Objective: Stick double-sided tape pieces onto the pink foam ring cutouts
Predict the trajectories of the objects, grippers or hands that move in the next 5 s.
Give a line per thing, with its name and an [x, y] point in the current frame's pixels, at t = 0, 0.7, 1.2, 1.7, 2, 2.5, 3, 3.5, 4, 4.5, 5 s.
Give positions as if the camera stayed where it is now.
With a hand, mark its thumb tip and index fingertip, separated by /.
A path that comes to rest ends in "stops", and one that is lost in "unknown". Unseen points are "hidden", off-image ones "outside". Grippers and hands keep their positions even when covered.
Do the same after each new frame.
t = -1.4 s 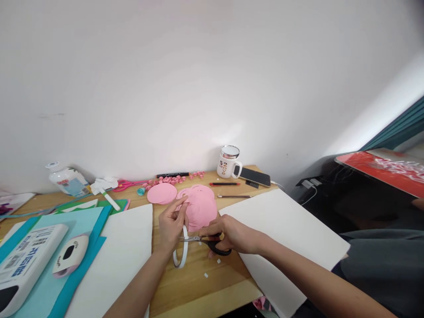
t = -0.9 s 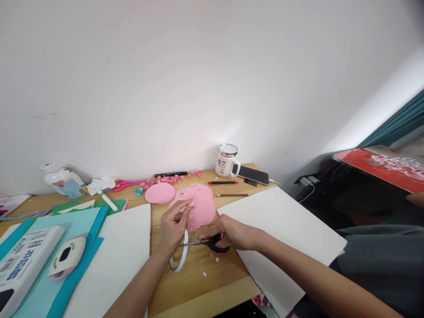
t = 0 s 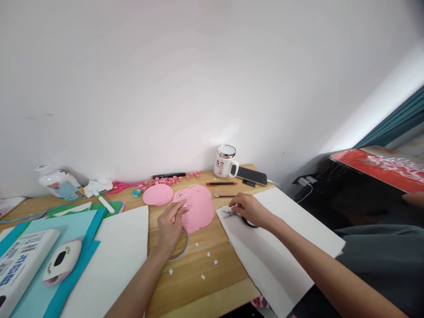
black-handled scissors: [241, 216] [232, 214] [243, 214] stops
right hand: [235, 208]/[230, 210] [231, 210]/[229, 213] [196, 210]/[197, 215] [193, 209]/[194, 215] [194, 208]/[193, 213] [190, 208]/[192, 204] [191, 204]/[194, 205] [191, 207]/[189, 209] [191, 207]/[189, 211] [190, 211]/[190, 214] [191, 211]/[190, 215]

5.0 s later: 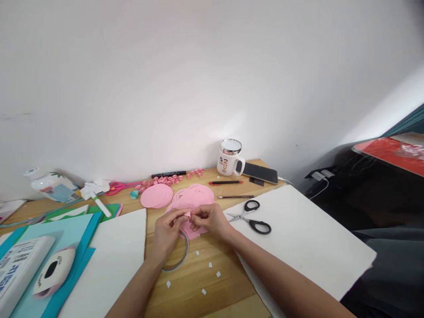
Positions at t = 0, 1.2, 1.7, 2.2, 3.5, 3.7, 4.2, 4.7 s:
small rolled pink flower: [187, 214] [186, 212] [186, 211] [187, 212] [185, 212] [184, 212] [183, 208] [179, 209]
left hand: [187, 216]/[191, 211] [185, 214]/[187, 210] [185, 213]/[188, 209] [186, 215]/[190, 212] [189, 215]/[190, 210] [187, 213]/[189, 208] [184, 210]/[188, 209] [181, 209]/[185, 208]
right hand: [189, 218]/[189, 221] [193, 214]/[189, 214] [193, 216]/[191, 219] [194, 216]/[191, 220] [188, 214]/[184, 215] [188, 216]/[182, 215] [187, 210]/[184, 208] [186, 210]/[185, 212]

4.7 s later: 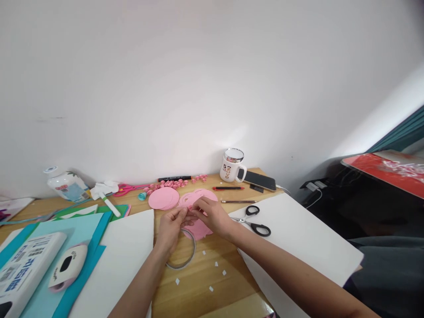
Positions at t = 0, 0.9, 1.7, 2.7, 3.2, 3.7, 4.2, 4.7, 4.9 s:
small rolled pink flower: [188, 209] [192, 210] [211, 175] stops
pink spiral ring cutout: hidden [202, 212] [202, 212] [199, 212] [191, 208] [190, 212] [188, 214] [193, 221] [193, 222]
left hand: [191, 209]/[193, 209] [192, 211]/[193, 208] [183, 206]/[184, 202] [181, 209]/[180, 199] [174, 206]/[177, 205] [182, 202]/[191, 202] [190, 208]/[191, 209] [195, 212]/[194, 209] [195, 214]/[193, 205]
right hand: [194, 211]/[193, 212] [195, 214]/[195, 214] [212, 176]/[210, 177] [211, 214]/[205, 212] [201, 211]/[198, 214] [206, 212]/[203, 212] [226, 275]/[214, 277] [198, 215]/[196, 206] [200, 203]/[197, 203]

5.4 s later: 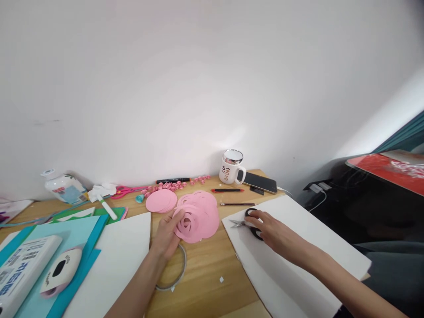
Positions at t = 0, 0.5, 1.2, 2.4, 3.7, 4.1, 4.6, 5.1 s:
black-handled scissors: [249, 223] [248, 214] [217, 234] [213, 235] [212, 242] stops
right hand: [266, 233]/[245, 223] [256, 220]/[242, 208] [208, 247]/[204, 235] [205, 246]/[211, 244] [201, 253]/[207, 246] [198, 249]/[208, 246] stops

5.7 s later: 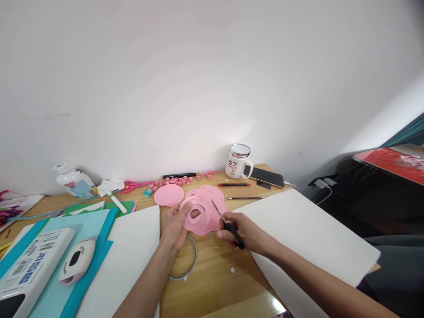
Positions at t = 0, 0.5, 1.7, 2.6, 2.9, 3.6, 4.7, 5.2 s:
black-handled scissors: [228, 226] [253, 219] [254, 214] stops
pink spiral ring cutout: [195, 215] [201, 216] [200, 221] stops
left hand: [196, 203]/[194, 200] [198, 204]/[201, 198] [197, 206]/[198, 213] [202, 210]/[200, 212] [199, 208]/[199, 208] [199, 208]/[199, 209] [200, 208]/[201, 211] [200, 208]/[201, 211]
right hand: [217, 236]/[226, 232] [254, 215]/[244, 205] [206, 203]/[204, 207] [204, 214]/[201, 210] [206, 207]/[201, 212] [205, 210]/[201, 210] [205, 208]/[203, 212] [206, 210]/[203, 202]

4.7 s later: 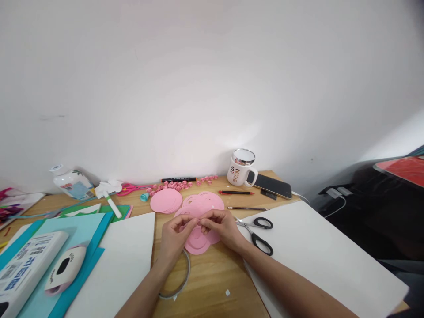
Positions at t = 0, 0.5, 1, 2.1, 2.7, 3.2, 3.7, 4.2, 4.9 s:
right hand: [201, 221]/[199, 224] [202, 223]/[200, 213] [203, 221]/[201, 209] [203, 221]/[202, 211] [201, 228]/[205, 224] [202, 223]/[202, 220] stops

